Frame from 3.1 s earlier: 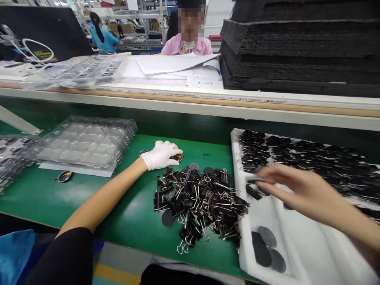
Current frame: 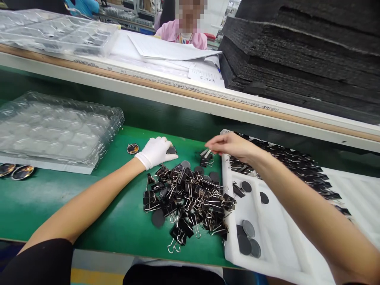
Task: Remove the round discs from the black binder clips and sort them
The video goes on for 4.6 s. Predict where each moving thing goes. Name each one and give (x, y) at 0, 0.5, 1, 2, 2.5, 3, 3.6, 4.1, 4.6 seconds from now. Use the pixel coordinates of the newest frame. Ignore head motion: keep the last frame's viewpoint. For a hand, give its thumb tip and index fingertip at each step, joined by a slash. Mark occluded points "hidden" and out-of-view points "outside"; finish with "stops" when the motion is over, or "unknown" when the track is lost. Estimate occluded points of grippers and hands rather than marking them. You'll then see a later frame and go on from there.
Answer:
dark gray round disc: (171, 150) (168, 150) (170, 153) (167, 151) (169, 151) (169, 150) (172, 151) (177, 146) (199, 166)
black binder clip: (204, 155) (178, 153) (178, 154) (169, 151) (164, 149) (164, 150) (168, 151) (171, 148) (191, 162)
black binder clip: (207, 162) (207, 162) (203, 158) (197, 152) (179, 153) (178, 153) (178, 154) (183, 144) (203, 165)
left hand: (176, 156)/(168, 147) (171, 156)/(166, 148) (173, 159)/(169, 150) (170, 159)/(163, 146) (172, 158)/(169, 147) (171, 157)/(169, 147) (175, 158)/(172, 147) (179, 141)/(176, 151) (197, 166)/(180, 168)
right hand: (205, 149)/(203, 149) (178, 129)/(179, 132) (180, 133)/(179, 134) (196, 152)/(196, 153) (179, 141)/(177, 138) (181, 132)/(181, 131) (184, 133)/(184, 132) (181, 150)/(177, 142) (207, 170)/(205, 169)

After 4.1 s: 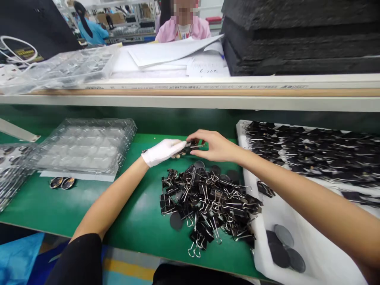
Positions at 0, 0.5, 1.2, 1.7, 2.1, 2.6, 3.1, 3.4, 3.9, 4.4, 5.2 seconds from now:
round black and copper part: (145, 152) (145, 152) (145, 152) (145, 152) (145, 152) (145, 152) (147, 154) (163, 154) (178, 153) hidden hidden
dark gray round disc: (187, 147) (212, 166) (375, 196) outside outside outside hidden hidden hidden hidden hidden
black binder clip: (181, 150) (203, 163) (332, 190) (375, 200) (374, 203) (359, 198) hidden hidden hidden hidden hidden
black binder clip: (194, 144) (218, 164) (374, 193) outside outside outside hidden hidden hidden hidden hidden
dark gray round disc: (215, 170) (215, 170) (215, 170) (215, 170) (215, 170) (215, 170) (215, 170) (215, 170) (190, 150) (179, 153) (179, 153)
left hand: (188, 142)/(188, 152) (209, 167)/(192, 170) (192, 144)/(190, 145) (190, 144)/(189, 148) (184, 144)/(184, 148) (188, 146)/(187, 150) (152, 160)/(146, 147) (169, 159)/(163, 151) (183, 159)/(179, 150) stops
right hand: (191, 151)/(187, 143) (220, 170)/(219, 170) (365, 208)/(346, 187) outside outside outside (312, 216)/(294, 205) (216, 162)/(206, 161) (192, 155)/(185, 148) (192, 161)/(180, 158) (194, 144)/(192, 143)

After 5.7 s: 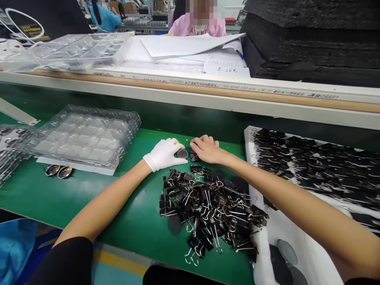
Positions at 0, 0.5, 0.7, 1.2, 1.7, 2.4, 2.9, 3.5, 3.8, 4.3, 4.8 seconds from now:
black binder clip: (194, 156) (195, 158) (195, 157) (195, 155) (194, 155) (179, 148) (175, 150) (177, 151) (179, 153) (184, 154) (181, 149)
black binder clip: (196, 169) (196, 169) (196, 169) (196, 169) (196, 169) (196, 168) (197, 155) (195, 153) (195, 153) (194, 154) (194, 149)
left hand: (186, 161)/(183, 148) (187, 161)/(180, 152) (189, 162)/(181, 153) (193, 162)/(185, 153) (194, 162)/(186, 152) (186, 163)/(186, 146) (183, 159)/(177, 146) (185, 158)/(179, 148) (187, 159)/(180, 149) (193, 160)/(185, 150) (191, 152)/(184, 146)
right hand: (191, 143)/(191, 146) (189, 131)/(189, 131) (197, 130)/(195, 131) (197, 131)/(195, 133) (195, 131)/(195, 132) (191, 166)/(204, 171) (201, 155)/(202, 157) (189, 127)/(191, 131) (196, 129)/(197, 131) (199, 129)/(199, 132) (199, 122)/(196, 127)

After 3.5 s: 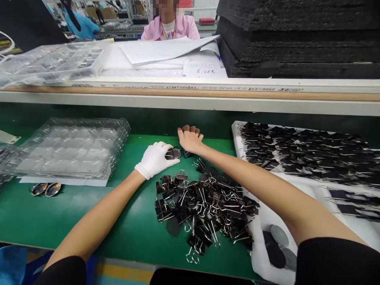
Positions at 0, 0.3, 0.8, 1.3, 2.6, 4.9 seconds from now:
dark gray round disc: (175, 153) (177, 154) (181, 155) (178, 152) outside hidden
black binder clip: (169, 154) (171, 155) (176, 156) (172, 152) outside hidden
black binder clip: (187, 154) (187, 154) (187, 154) (186, 150) outside hidden
round black and copper part: (53, 189) (53, 189) (53, 189) (53, 189) hidden (150, 174)
left hand: (177, 160)/(171, 150) (179, 161)/(172, 151) (185, 160)/(177, 151) (182, 153)/(175, 148) (173, 146)/(176, 150) (146, 170)/(147, 164)
right hand: (178, 129)/(181, 133) (186, 130)/(187, 132) (188, 130)/(189, 133) (187, 124)/(185, 128) outside unknown

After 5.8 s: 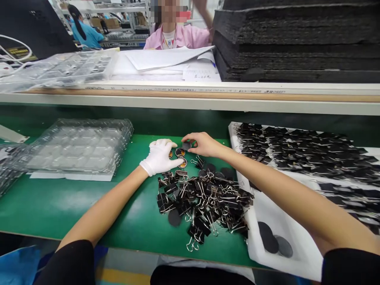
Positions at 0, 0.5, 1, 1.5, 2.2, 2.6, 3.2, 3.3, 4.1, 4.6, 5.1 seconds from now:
dark gray round disc: (186, 146) (182, 152) (180, 153) (192, 150) (195, 153) (196, 152) (197, 154) (195, 153) (203, 154) (203, 154) hidden
black binder clip: (199, 162) (199, 162) (199, 162) (207, 152) (206, 155) (205, 155) (205, 154) (202, 150) (197, 149) (197, 149) hidden
black binder clip: hidden hidden hidden hidden hidden hidden hidden hidden (213, 169) (216, 170) (214, 161)
left hand: (180, 159)/(176, 146) (178, 157)/(179, 143) (183, 160)/(178, 145) (193, 156)/(188, 149) (198, 158)/(195, 149) (198, 157)/(196, 149) (201, 159)/(194, 151) (200, 159)/(189, 149) (214, 175)/(199, 173) (214, 177)/(202, 174) (211, 169)/(204, 169)
right hand: (189, 150)/(181, 143) (185, 157)/(178, 151) (187, 155)/(188, 148) (209, 148)/(209, 151) (208, 128)/(207, 131) (213, 131)/(211, 134) (213, 128)/(210, 132) (208, 137)/(208, 142) (219, 179)/(211, 174) (215, 178)/(205, 161) (217, 170)/(207, 154)

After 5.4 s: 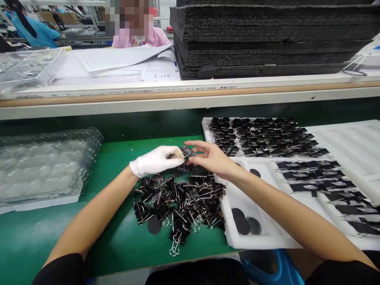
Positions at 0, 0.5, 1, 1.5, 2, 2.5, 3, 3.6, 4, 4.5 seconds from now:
black binder clip: (188, 152) (192, 143) (191, 148) (192, 149) (194, 152) (193, 155) (189, 152) (192, 156) (193, 154) (194, 151)
black binder clip: (174, 157) (176, 151) (175, 155) (174, 155) (171, 152) (169, 154) (171, 153) (176, 139) (177, 140) (173, 137)
left hand: (184, 160)/(180, 162) (187, 152)/(186, 153) (188, 154)/(183, 158) (187, 156)/(183, 161) (184, 152)/(186, 154) (181, 160)/(186, 157) (178, 142)/(185, 149) (183, 140)/(182, 146) (178, 139)/(182, 137) (179, 138)/(180, 136)
right hand: (189, 160)/(183, 144) (193, 147)/(192, 138) (192, 150)/(192, 140) (192, 149)/(191, 141) (193, 151)/(196, 145) (190, 153)/(196, 148) (187, 159)/(186, 144) (192, 151)/(192, 165) (192, 154)/(195, 165) (201, 143)/(193, 160)

